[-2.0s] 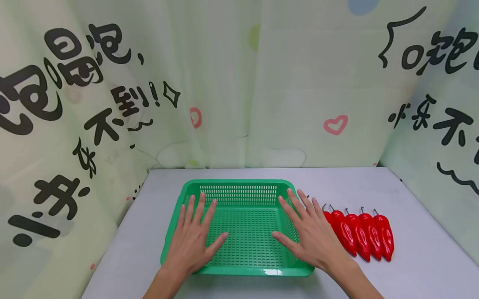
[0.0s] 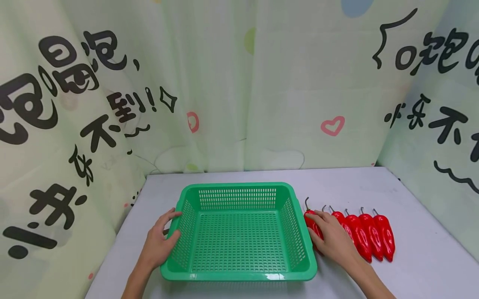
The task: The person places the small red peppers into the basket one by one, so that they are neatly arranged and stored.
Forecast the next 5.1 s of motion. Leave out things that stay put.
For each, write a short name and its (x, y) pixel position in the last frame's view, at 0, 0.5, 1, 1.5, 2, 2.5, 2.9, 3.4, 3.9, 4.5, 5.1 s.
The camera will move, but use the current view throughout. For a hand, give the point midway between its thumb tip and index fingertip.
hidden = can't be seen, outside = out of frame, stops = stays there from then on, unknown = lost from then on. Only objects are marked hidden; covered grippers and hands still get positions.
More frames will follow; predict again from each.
small red pepper: (314, 228) (315, 230) (316, 231) (319, 225) (315, 214) (310, 205) (302, 201) (290, 196) (276, 194) (266, 195) (252, 195)
right hand: (312, 222) (313, 226) (314, 225) (318, 219) (316, 208) (311, 200) (304, 195) (291, 190) (278, 189) (268, 189) (254, 188)

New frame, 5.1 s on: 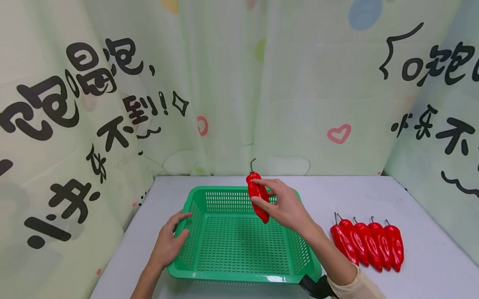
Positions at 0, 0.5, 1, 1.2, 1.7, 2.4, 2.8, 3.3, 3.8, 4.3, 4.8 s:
small red pepper: (257, 197) (245, 202) (234, 210) (230, 212) (225, 215) (216, 224) (211, 231) (204, 245) stops
right hand: (260, 191) (247, 195) (234, 203) (231, 205) (226, 207) (218, 216) (214, 222) (212, 223) (214, 216) (221, 210) (231, 208)

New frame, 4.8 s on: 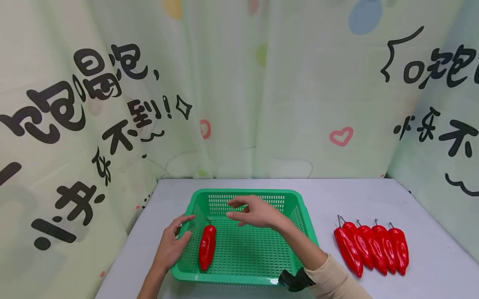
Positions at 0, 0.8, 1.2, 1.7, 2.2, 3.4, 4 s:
right hand: (235, 210) (247, 214) (256, 216) (268, 219) (279, 225) (304, 223) (312, 223)

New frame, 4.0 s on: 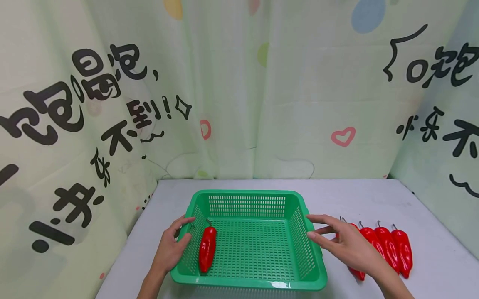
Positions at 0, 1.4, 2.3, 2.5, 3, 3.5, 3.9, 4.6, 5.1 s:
small red pepper: (351, 255) (351, 255) (351, 255) (351, 255) (351, 255) (348, 253) (344, 252) (344, 247) (342, 238)
right hand: (313, 225) (338, 226) (349, 230) (349, 233) (348, 237) (345, 242) (341, 243) (343, 237) (344, 228)

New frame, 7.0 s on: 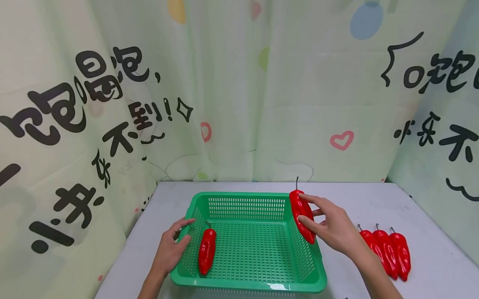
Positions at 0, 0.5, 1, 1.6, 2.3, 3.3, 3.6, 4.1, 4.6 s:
small red pepper: (302, 216) (289, 217) (275, 217) (259, 218) (245, 223) (233, 236) (231, 238) (226, 246) (220, 251)
right hand: (305, 207) (291, 208) (277, 208) (262, 209) (247, 215) (236, 228) (234, 229) (231, 238) (230, 244)

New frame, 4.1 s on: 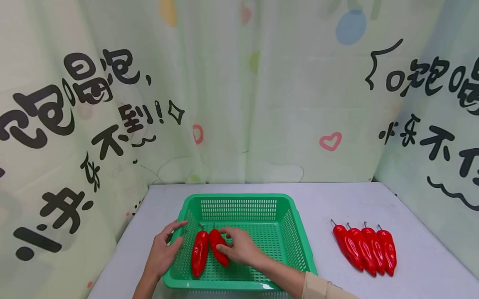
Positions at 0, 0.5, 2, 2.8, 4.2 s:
right hand: (224, 239) (223, 246) (248, 225) (276, 219) (312, 219)

